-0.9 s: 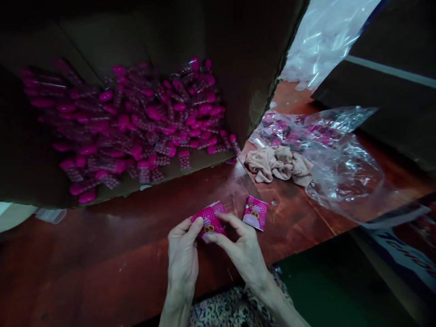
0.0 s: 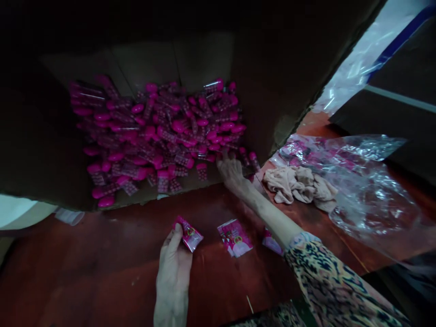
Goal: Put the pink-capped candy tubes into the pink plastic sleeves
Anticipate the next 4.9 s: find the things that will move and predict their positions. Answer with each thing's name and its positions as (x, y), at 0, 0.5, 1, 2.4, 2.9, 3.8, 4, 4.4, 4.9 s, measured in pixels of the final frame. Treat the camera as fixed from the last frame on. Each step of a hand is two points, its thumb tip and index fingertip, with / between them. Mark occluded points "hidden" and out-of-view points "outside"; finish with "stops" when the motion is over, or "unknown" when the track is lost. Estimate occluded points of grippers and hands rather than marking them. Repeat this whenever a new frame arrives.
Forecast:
pink plastic sleeve: (189, 234) (184, 230) (176, 221) (205, 220) (210, 219) (205, 225) (204, 221) (204, 227) (206, 233)
pink-capped candy tube: hidden (218, 185) (220, 198) (221, 242) (224, 241) (222, 245) stops
left hand: (180, 224)/(178, 221) (177, 222)/(175, 219) (166, 215)/(166, 215) (219, 230)/(210, 220) (225, 232)/(219, 225) (216, 240)/(221, 236) (214, 233)/(220, 231) (211, 239)/(219, 235) (218, 245)/(223, 243)
right hand: (226, 165)/(216, 160) (222, 190)/(210, 187) (219, 204)/(217, 186) (218, 254)/(214, 228) (224, 252)/(227, 220) (222, 253)/(227, 222) (221, 250)/(217, 243) (222, 253)/(219, 262) (223, 253)/(220, 260)

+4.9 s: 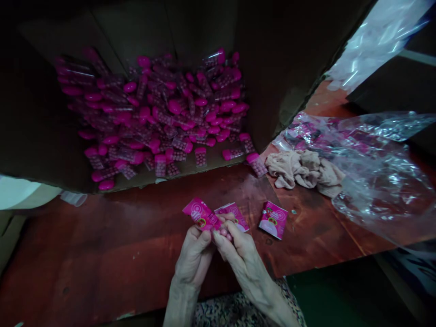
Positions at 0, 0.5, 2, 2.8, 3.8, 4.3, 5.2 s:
pink plastic sleeve: (232, 217) (232, 217) (232, 217) (229, 216) (229, 217) (218, 216) (196, 204)
pink-capped candy tube: (256, 164) (256, 164) (256, 164) (256, 164) (256, 164) (256, 164) (246, 206)
left hand: (211, 226)/(218, 224) (211, 224)/(218, 229) (137, 241)/(138, 233) (219, 218)/(216, 215) (228, 214)/(225, 211) (219, 217)/(215, 211) (189, 198)/(189, 196)
right hand: (217, 234)/(214, 240) (216, 231)/(207, 231) (290, 176)/(285, 165) (233, 219)/(237, 227) (232, 222)/(231, 230) (228, 219)/(223, 229) (245, 213)/(252, 207)

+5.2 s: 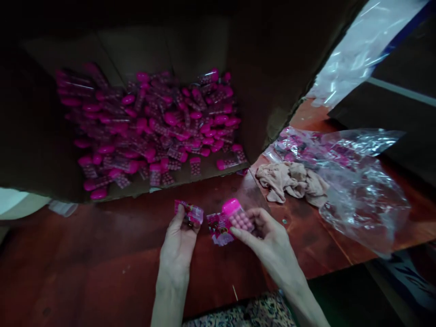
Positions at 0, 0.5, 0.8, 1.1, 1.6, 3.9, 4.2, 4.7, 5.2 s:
pink plastic sleeve: (189, 214) (190, 212) (199, 210) (201, 209) (207, 211) hidden hidden hidden hidden
pink-capped candy tube: (237, 216) (216, 227) (221, 226) (222, 233) (222, 234) hidden hidden hidden hidden
pink plastic sleeve: (219, 229) (219, 229) (219, 229) (219, 229) (219, 229) (219, 229) (217, 225) (217, 225) (210, 232)
left hand: (182, 208)/(182, 206) (186, 206)/(189, 206) (204, 213)/(201, 207) (211, 213)/(210, 207) (209, 220)/(214, 208) unknown
right hand: (236, 224)/(242, 217) (217, 236)/(222, 230) (223, 235)/(226, 225) (223, 242)/(225, 231) (223, 245)/(226, 233) (239, 219)/(240, 213) (218, 229)/(222, 237) (226, 229)/(221, 228) (217, 238)/(216, 236)

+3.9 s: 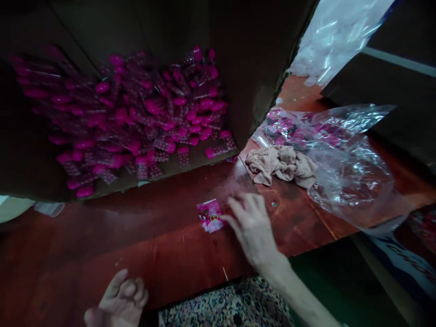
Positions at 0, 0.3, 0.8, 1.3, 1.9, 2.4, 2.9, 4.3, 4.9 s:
pink plastic sleeve: (211, 215) (207, 214) (207, 213) (197, 221) (178, 220) (157, 208) (162, 204) (186, 196) (188, 202)
pink-capped candy tube: (215, 151) (215, 151) (215, 151) (215, 151) (215, 151) (210, 155) (192, 207) (209, 219) (207, 221)
right hand: (228, 207)/(230, 200) (209, 218)/(212, 225) (216, 217)/(211, 216) (204, 226)/(204, 224) (191, 219)/(189, 232) (213, 161)/(208, 156) (189, 212)/(195, 205) (208, 223)/(212, 215) (206, 226)/(211, 216)

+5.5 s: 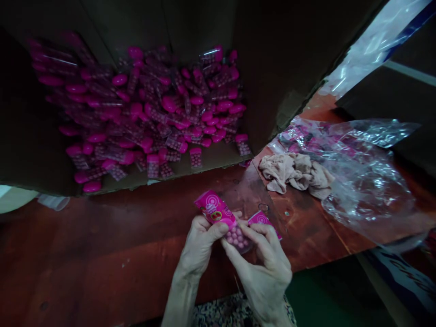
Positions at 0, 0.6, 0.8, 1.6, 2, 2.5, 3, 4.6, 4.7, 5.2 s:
pink plastic sleeve: (213, 208) (210, 203) (214, 207) (205, 208) (201, 208) (203, 208) (202, 209) hidden hidden hidden
pink-capped candy tube: (234, 233) (225, 223) (229, 229) (218, 231) (215, 230) (216, 230) (216, 224) hidden hidden hidden
left hand: (230, 225)/(236, 219) (220, 215)/(229, 213) (225, 220)/(231, 222) (210, 217)/(220, 218) (205, 215)/(218, 212) (196, 212)/(220, 212) (200, 213)/(216, 209) unknown
right hand: (231, 236)/(237, 226) (223, 238)/(226, 224) (227, 238)/(229, 226) (218, 248)/(224, 217) (219, 248)/(216, 220) (220, 246)/(217, 219) (222, 238)/(218, 215) (256, 196)/(258, 197) (231, 217)/(235, 221) (229, 218)/(226, 225)

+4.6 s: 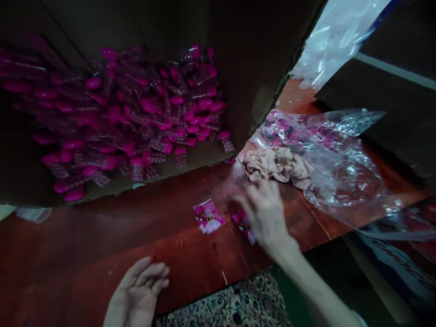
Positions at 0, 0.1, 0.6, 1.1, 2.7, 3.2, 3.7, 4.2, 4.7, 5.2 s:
pink plastic sleeve: (208, 216) (205, 214) (207, 212) (199, 221) (165, 212) (166, 219) (167, 222) (166, 219) (172, 219) (168, 215)
pink-capped candy tube: hidden hidden hidden hidden hidden hidden (227, 176) (226, 177) (221, 188) (209, 222)
bunch of pink-capped candy tubes: hidden hidden hidden hidden (179, 142) (162, 174) (161, 178) stops
right hand: (240, 191)/(242, 192) (217, 214)/(221, 217) (215, 215)/(213, 222) (203, 227)/(207, 216) (183, 130)/(185, 119) (198, 161)/(200, 148) (227, 181)/(228, 168) (227, 181)/(224, 172) (215, 192)/(216, 184) (198, 225)/(204, 209)

